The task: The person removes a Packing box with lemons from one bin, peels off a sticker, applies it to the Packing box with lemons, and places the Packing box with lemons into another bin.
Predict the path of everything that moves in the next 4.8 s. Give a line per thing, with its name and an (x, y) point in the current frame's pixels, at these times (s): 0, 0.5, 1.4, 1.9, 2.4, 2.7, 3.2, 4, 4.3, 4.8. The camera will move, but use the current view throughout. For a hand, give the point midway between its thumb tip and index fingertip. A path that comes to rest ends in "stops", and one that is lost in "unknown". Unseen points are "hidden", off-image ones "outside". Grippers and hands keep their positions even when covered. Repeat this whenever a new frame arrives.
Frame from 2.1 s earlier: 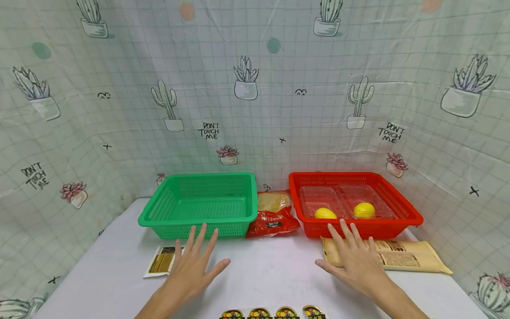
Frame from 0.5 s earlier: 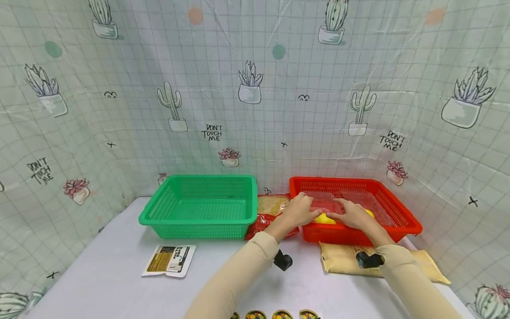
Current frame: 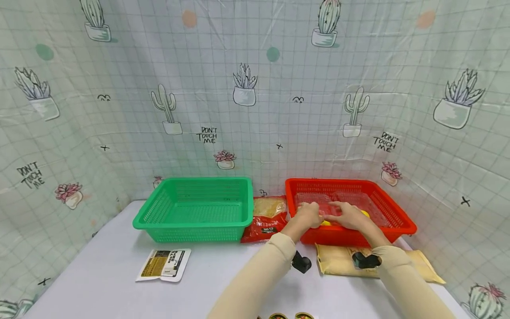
clear plastic box with lemon: (318, 204) (318, 204) (319, 198) (309, 198) (305, 209) (298, 220) (282, 235) (265, 256) (260, 257) (260, 260)
right hand: (326, 210) (326, 211) (332, 192) (325, 184) (321, 181) (313, 195) (305, 212) (294, 248) (288, 251) (288, 254)

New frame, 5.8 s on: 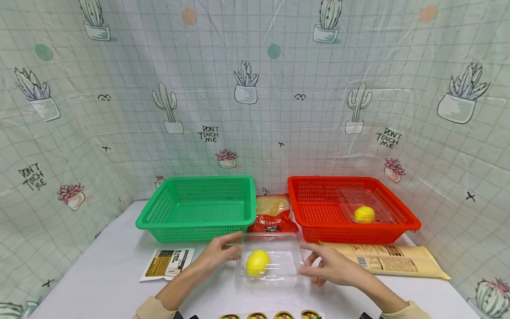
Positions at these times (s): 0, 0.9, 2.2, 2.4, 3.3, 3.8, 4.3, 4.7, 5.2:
round black and yellow sticker: (311, 315) (311, 315) outside outside (309, 292) (292, 272) (278, 252) (273, 242) (270, 239)
left hand: (244, 237) (276, 301) outside outside (284, 307) (282, 264) (271, 248) (267, 241) (264, 238)
right hand: (301, 255) (310, 305) (309, 316) (311, 314) (304, 280) (288, 261) (278, 244) (278, 238) (278, 240)

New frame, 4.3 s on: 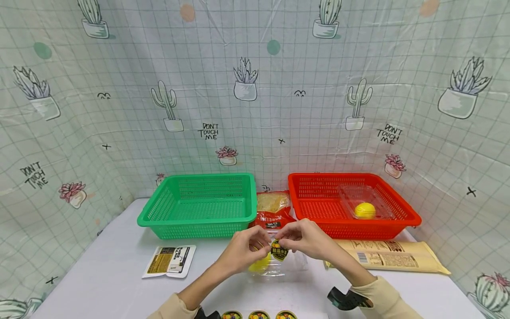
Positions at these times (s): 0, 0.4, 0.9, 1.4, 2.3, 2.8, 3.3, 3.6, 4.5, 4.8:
round black and yellow sticker: (279, 249) (273, 239) (271, 236) (271, 240) (272, 244) (272, 244) (272, 244) (272, 245) stops
left hand: (272, 245) (268, 238) (265, 235) (267, 236) (267, 238) (270, 239) (267, 242) (267, 242) (259, 235) (262, 236)

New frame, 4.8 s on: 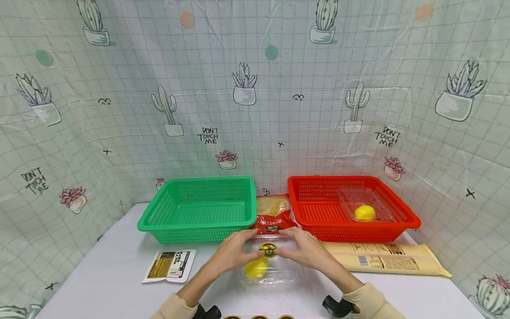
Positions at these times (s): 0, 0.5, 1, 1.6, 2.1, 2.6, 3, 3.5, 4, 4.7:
left hand: (262, 239) (264, 242) (264, 240) (264, 242) (263, 242) (264, 240) (262, 242) (262, 242) (263, 242) (246, 237)
right hand: (278, 241) (277, 241) (276, 240) (277, 242) (278, 242) (276, 240) (278, 242) (278, 242) (279, 243) (298, 253)

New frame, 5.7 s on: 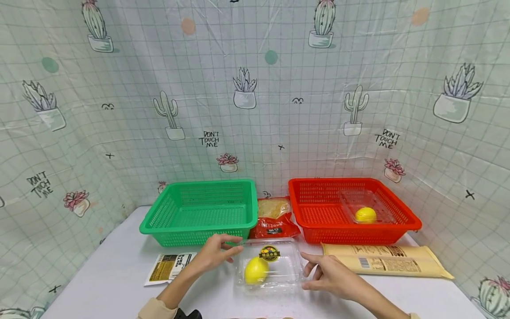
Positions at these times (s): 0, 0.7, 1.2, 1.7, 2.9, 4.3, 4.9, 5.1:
clear plastic box with lemon: (269, 265) (271, 247) (259, 222) (245, 211) (234, 198) (230, 205) stops
round black and yellow sticker: (269, 253) (269, 235) (256, 210) (243, 198) (232, 188) (227, 197) (228, 201) (228, 203)
left hand: (245, 242) (240, 231) (228, 213) (217, 206) (219, 200) (219, 211) stops
right hand: (301, 267) (306, 246) (295, 218) (280, 199) (253, 182) (245, 197) stops

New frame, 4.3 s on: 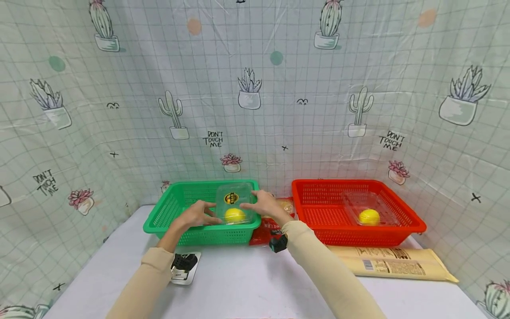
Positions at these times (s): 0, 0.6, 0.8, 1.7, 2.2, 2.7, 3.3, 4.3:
clear plastic box with lemon: (369, 209) (369, 209) (369, 209) (369, 209) (369, 209) (369, 209) (369, 209) (358, 208)
left hand: (222, 211) (221, 214) (220, 214) (233, 207) (260, 209) (285, 206) (322, 209) (336, 214)
right hand: (248, 197) (248, 198) (249, 197) (256, 196) (285, 196) (326, 200) (359, 203) (368, 209)

